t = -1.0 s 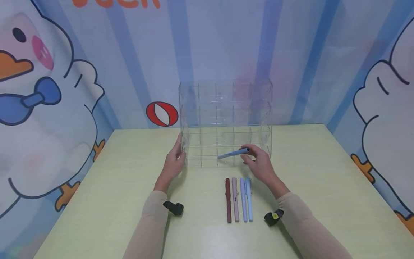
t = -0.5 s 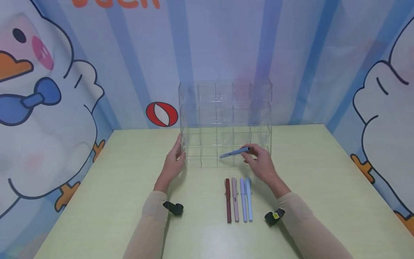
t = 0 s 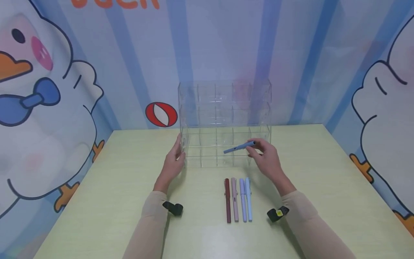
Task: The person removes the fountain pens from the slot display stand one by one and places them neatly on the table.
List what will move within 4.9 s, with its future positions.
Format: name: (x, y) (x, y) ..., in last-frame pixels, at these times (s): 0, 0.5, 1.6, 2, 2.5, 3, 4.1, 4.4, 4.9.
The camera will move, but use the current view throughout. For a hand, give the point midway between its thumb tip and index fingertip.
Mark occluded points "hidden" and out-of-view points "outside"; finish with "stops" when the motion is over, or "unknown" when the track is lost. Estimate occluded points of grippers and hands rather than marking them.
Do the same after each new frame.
dark blue fountain pen: (239, 147) (248, 140) (264, 141) (267, 143) (270, 148) (268, 163) (266, 185) (262, 189) (258, 195)
right hand: (243, 143) (254, 136) (266, 126) (269, 126) (268, 130) (261, 142) (257, 165) (255, 167) (254, 173)

